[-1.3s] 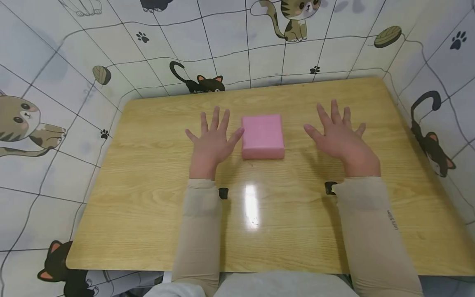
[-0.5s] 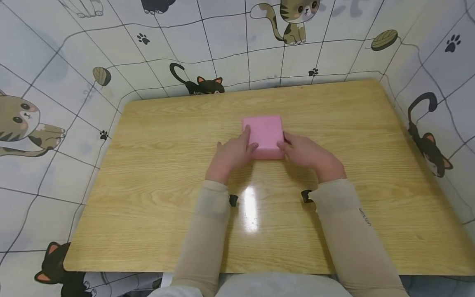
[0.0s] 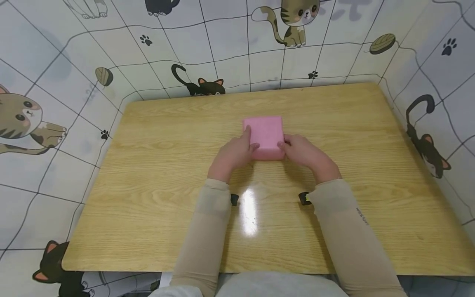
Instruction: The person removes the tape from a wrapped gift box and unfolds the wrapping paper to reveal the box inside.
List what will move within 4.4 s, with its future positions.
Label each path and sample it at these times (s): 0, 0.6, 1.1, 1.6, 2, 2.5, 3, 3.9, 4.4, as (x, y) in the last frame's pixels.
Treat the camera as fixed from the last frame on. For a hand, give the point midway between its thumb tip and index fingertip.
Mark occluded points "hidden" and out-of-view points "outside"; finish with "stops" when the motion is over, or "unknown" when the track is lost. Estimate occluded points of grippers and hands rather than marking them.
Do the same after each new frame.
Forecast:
pink wrapping paper: (264, 137) (265, 137) (265, 137) (269, 140) (274, 142) (269, 142) (269, 147) (271, 153) (272, 152)
left hand: (257, 134) (257, 134) (257, 134) (262, 137) (266, 141) (268, 131) (258, 135) (262, 146) (262, 145)
right hand: (282, 140) (281, 142) (281, 140) (287, 138) (293, 127) (278, 136) (283, 142) stops

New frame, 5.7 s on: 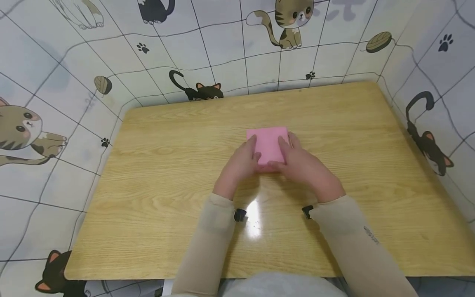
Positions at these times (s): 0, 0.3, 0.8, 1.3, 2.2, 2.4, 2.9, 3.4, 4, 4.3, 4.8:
left hand: (260, 142) (261, 143) (261, 143) (273, 133) (271, 132) (271, 130) (270, 124) (269, 122) (265, 117) (269, 131) (256, 135)

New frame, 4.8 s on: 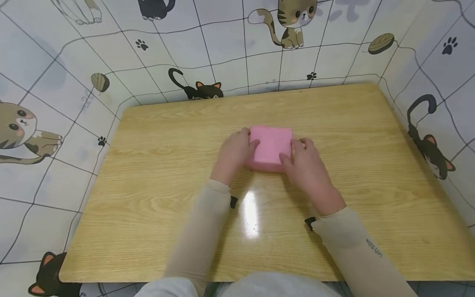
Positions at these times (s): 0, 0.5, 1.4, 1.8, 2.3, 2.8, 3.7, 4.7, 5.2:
left hand: (257, 136) (264, 153) (269, 145) (270, 140) (269, 139) (272, 142) (273, 133) (267, 123) (266, 124)
right hand: (291, 147) (284, 151) (281, 147) (280, 147) unknown

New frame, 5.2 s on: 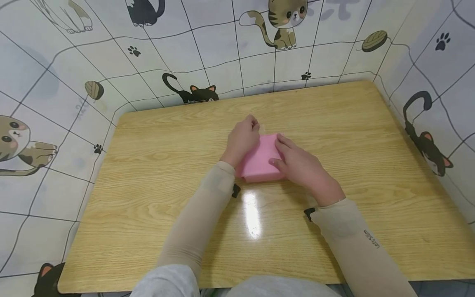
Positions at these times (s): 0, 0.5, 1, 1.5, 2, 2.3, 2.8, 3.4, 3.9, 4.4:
pink wrapping paper: (263, 157) (262, 157) (261, 157) (260, 157) (262, 157) (263, 159) (265, 166) stops
left hand: (261, 126) (260, 130) (258, 123) (259, 129) (261, 143) (257, 144) (252, 150) (256, 153) (264, 151) (268, 148)

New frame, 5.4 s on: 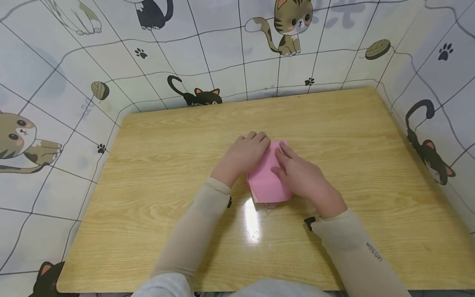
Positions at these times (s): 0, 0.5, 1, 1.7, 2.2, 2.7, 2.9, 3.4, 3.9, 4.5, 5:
left hand: (269, 146) (269, 144) (269, 143) (263, 138) (263, 135) (261, 131) (259, 124) (256, 125) (252, 177) (247, 159) (249, 147)

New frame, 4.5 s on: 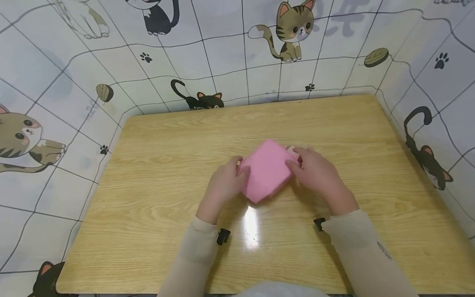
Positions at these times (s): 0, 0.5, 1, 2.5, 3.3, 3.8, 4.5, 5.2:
pink wrapping paper: (268, 169) (269, 163) (270, 159) (269, 160) (264, 140) (265, 139) (266, 172) (266, 172)
left hand: (249, 162) (250, 150) (255, 142) (254, 144) (247, 124) (244, 126) (244, 206) (244, 185)
right hand: (292, 155) (292, 160) (292, 147) (285, 140) (281, 118) (297, 120) (295, 204) (300, 198)

